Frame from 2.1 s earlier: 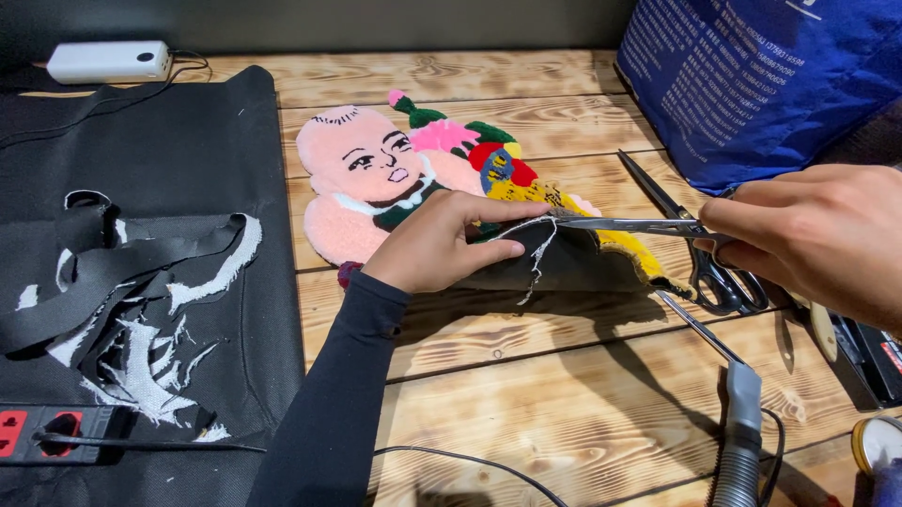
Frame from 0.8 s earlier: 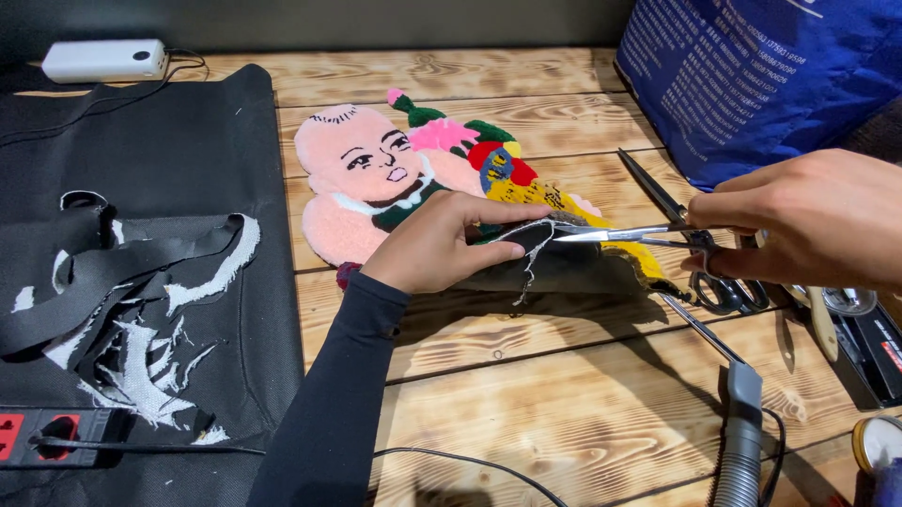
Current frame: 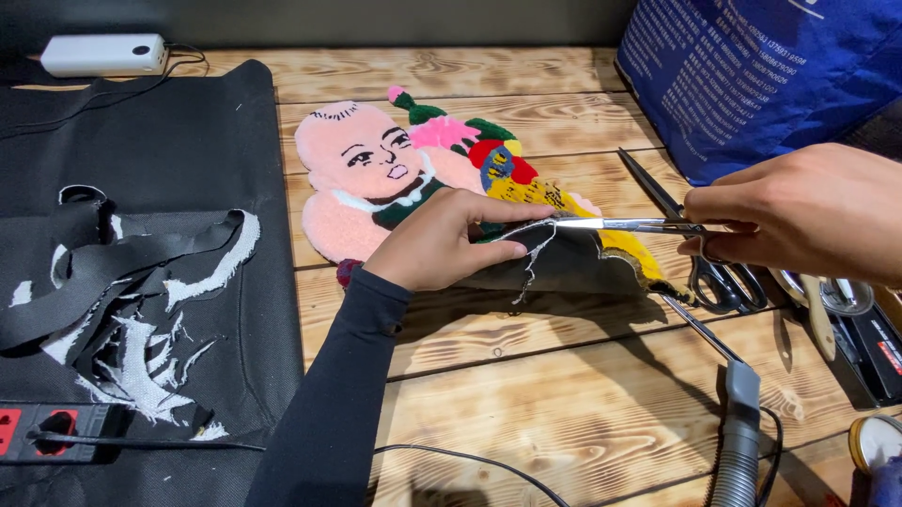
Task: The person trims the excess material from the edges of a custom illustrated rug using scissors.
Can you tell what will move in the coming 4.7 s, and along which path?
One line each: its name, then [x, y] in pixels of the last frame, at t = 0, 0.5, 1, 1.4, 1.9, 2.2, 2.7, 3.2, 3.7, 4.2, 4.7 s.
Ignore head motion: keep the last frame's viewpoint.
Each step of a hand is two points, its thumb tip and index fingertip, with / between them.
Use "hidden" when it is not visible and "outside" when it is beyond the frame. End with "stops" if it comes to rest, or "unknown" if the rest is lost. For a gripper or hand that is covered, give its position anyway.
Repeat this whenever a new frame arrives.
thin white frayed trimming: [531, 262] [529, 263] [531, 262] [530, 263] [530, 262] [527, 265] [526, 266] [494, 346] stops
right hand: [702, 258]/[729, 234] [697, 257]/[712, 231] [712, 250]/[724, 219] [701, 253]/[698, 224] [697, 250]/[689, 223] [707, 252]/[697, 225] [700, 251]/[685, 228] stops

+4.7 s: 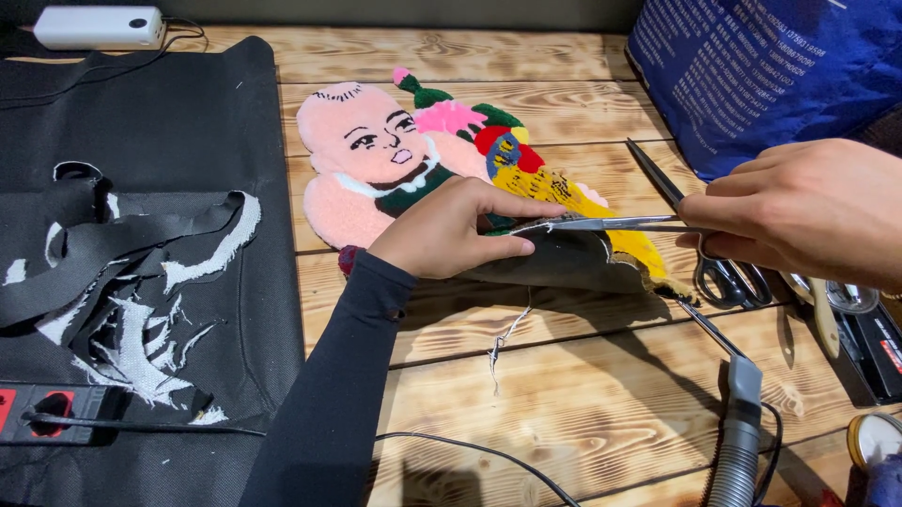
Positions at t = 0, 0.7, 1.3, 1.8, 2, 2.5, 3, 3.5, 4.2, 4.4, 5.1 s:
right hand: [705, 251]/[697, 223] [709, 251]/[693, 224] [707, 252]/[694, 221] [717, 239]/[681, 212] [702, 251]/[690, 218] [714, 244]/[681, 216] [708, 253]/[691, 220] [704, 252]/[685, 221] [704, 251]/[678, 216] [707, 255]/[681, 219] [703, 254]/[688, 224]

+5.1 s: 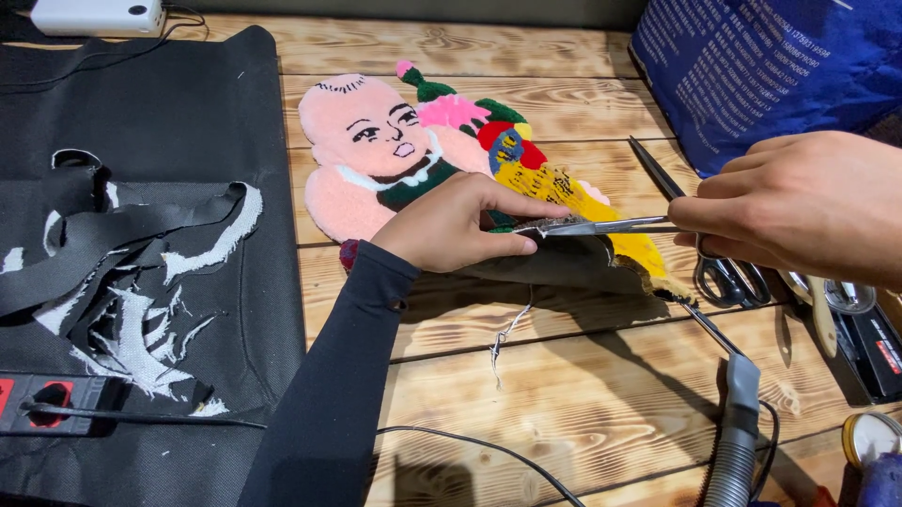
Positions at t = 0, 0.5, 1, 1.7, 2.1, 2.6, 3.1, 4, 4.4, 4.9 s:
tufted rug with baby and rooster design: [464, 177] [463, 177] [463, 177] [462, 177] [462, 176] [463, 179] [462, 179] [468, 177] [473, 175] [499, 175]
long silver scissors: [627, 225] [624, 223] [620, 221] [620, 225] [623, 228] [619, 226] [622, 229] [620, 227] [641, 235] [590, 157]
left hand: [533, 253]/[570, 209] [533, 251]/[570, 209] [534, 251]/[570, 209] [533, 253]/[569, 211] [533, 253]/[569, 211] [532, 256]/[567, 214] [533, 255]/[568, 215] [534, 253]/[571, 213] [533, 245]/[566, 201] [548, 230]/[549, 197]
right hand: [703, 253]/[688, 224] [698, 253]/[680, 220] [702, 249]/[668, 213] [700, 261]/[684, 224] [704, 266]/[678, 220] [693, 261]/[662, 221] [697, 266]/[670, 225] [697, 261]/[651, 217] [710, 284]/[679, 220] [595, 220]/[592, 188]

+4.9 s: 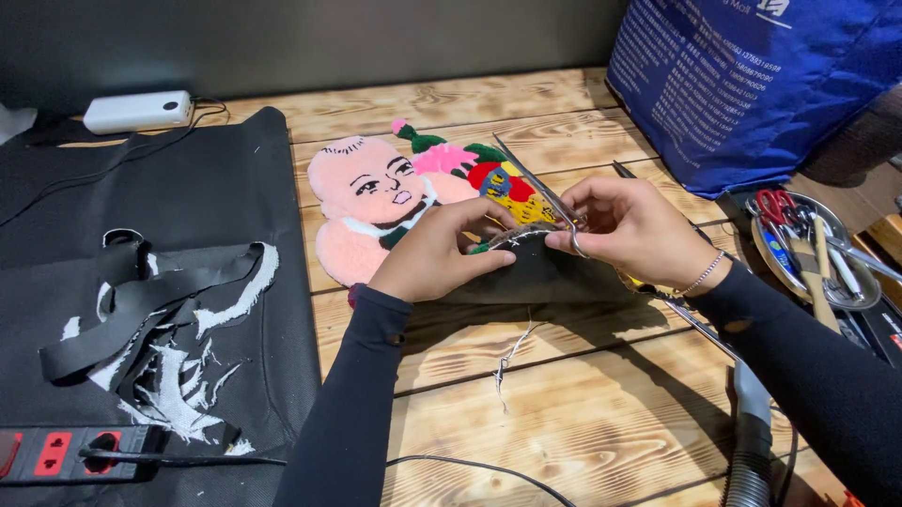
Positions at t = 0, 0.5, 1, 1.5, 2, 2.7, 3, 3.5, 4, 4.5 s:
tufted rug with baby and rooster design: [462, 215] [496, 231] [503, 231] [503, 229] [492, 234] [509, 238] [543, 252] [581, 237] [530, 339] [486, 350]
long silver scissors: [543, 190] [555, 172] [561, 159] [554, 149] [562, 157] [603, 160] [669, 145] [886, 101] [684, 199] [671, 266]
thin white frayed trimming: [505, 362] [505, 362] [508, 368] [417, 378] [281, 394] [293, 444] [303, 488] [303, 488] hidden hidden
left hand: [512, 261]/[511, 230] [511, 218]/[507, 216] [548, 331]/[539, 322] [523, 346]/[528, 346] [276, 341]/[273, 335] [476, 299]/[470, 246] [497, 263]/[492, 229] [656, 189]/[643, 132] [547, 308]/[569, 253] [566, 392]/[579, 295]
right hand: [554, 247]/[551, 217] [560, 225]/[561, 206] [561, 218]/[567, 201] [556, 207]/[569, 192] [564, 210]/[572, 197] [592, 212]/[593, 205] [638, 201]/[635, 189] [791, 170]/[778, 161] [648, 257]/[643, 245] [678, 322]/[662, 309]

